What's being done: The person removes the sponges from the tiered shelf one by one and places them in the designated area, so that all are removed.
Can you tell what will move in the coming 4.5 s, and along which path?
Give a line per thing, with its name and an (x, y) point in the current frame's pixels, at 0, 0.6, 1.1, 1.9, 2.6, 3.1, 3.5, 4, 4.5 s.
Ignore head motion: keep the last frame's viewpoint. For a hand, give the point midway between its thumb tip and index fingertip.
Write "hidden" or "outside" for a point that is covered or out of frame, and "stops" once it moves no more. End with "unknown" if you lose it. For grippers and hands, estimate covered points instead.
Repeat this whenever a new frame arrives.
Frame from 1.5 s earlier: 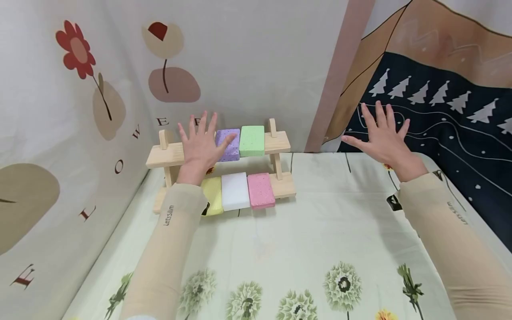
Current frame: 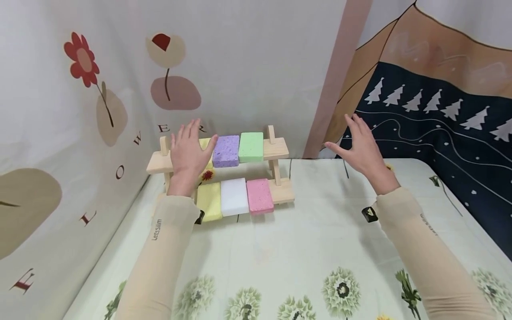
green sponge: (251, 147) (251, 147) (251, 147) (251, 147) (251, 147) (251, 147) (251, 146) (253, 146) (262, 142)
left hand: (198, 128) (189, 131) (180, 141) (163, 169) (161, 187) stops
right hand: (329, 129) (319, 133) (301, 139) (282, 147) (268, 152) (258, 154) (255, 152) (260, 150) (269, 148)

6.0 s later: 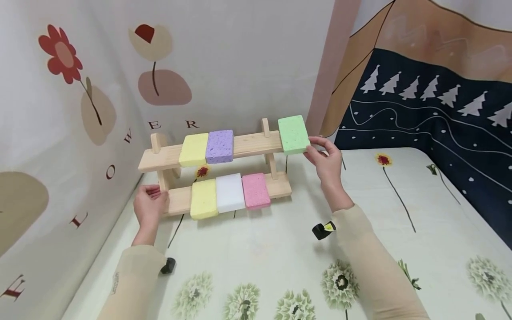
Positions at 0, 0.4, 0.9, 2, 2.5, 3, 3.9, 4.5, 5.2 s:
green sponge: (294, 134) (302, 137) (308, 146) (310, 163) stops
right hand: (303, 142) (310, 146) (315, 154) (316, 167) (316, 172) (318, 173) (305, 154) (255, 146) (227, 148)

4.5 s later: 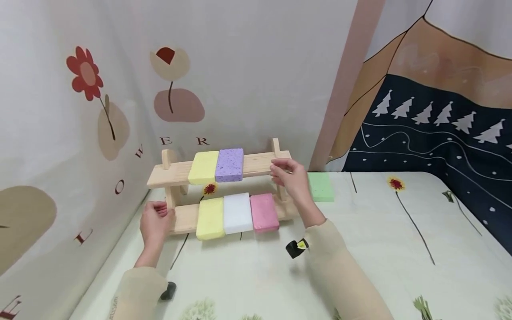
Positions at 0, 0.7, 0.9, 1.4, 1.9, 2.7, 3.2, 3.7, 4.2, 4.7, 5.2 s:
purple sponge: (230, 164) (230, 164) (229, 165) (229, 166) (233, 164) (246, 164) (255, 163) (270, 161) (282, 158) (295, 157) (307, 157)
right hand: (265, 164) (237, 164) (235, 165) (233, 167) (237, 165) (251, 166) (261, 166) (276, 164) (290, 163) (303, 162) (315, 162)

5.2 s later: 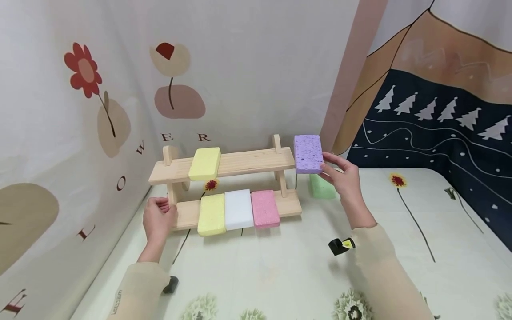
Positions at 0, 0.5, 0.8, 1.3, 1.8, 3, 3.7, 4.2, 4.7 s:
purple sponge: (308, 154) (325, 155) (333, 158) (343, 161) (349, 167) (351, 183) stops
right hand: (316, 160) (333, 161) (341, 163) (351, 167) (356, 171) (359, 185) stops

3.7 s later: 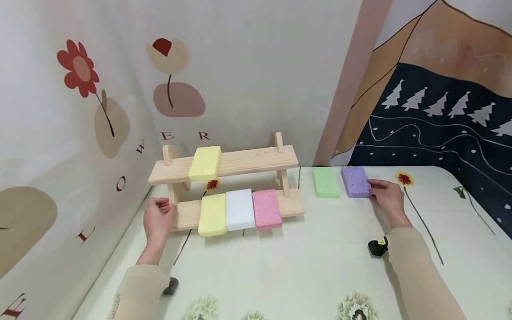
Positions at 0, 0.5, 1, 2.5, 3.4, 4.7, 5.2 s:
right hand: (364, 185) (365, 186) (367, 185) (372, 182) (355, 171) (261, 169) (240, 170)

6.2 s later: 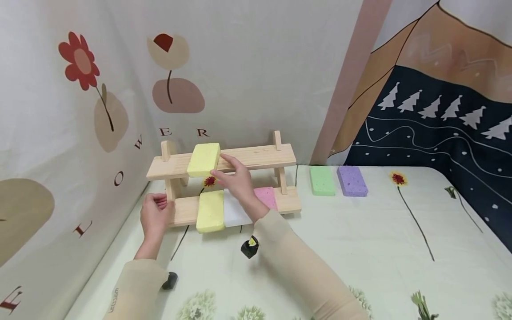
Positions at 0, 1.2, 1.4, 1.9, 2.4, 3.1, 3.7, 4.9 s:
yellow sponge: (203, 160) (206, 161) (207, 163) (212, 163) (213, 166) (221, 169) (234, 170) (263, 167)
right hand: (209, 162) (209, 163) (210, 165) (215, 166) (218, 168) (226, 173) (239, 174) (271, 173)

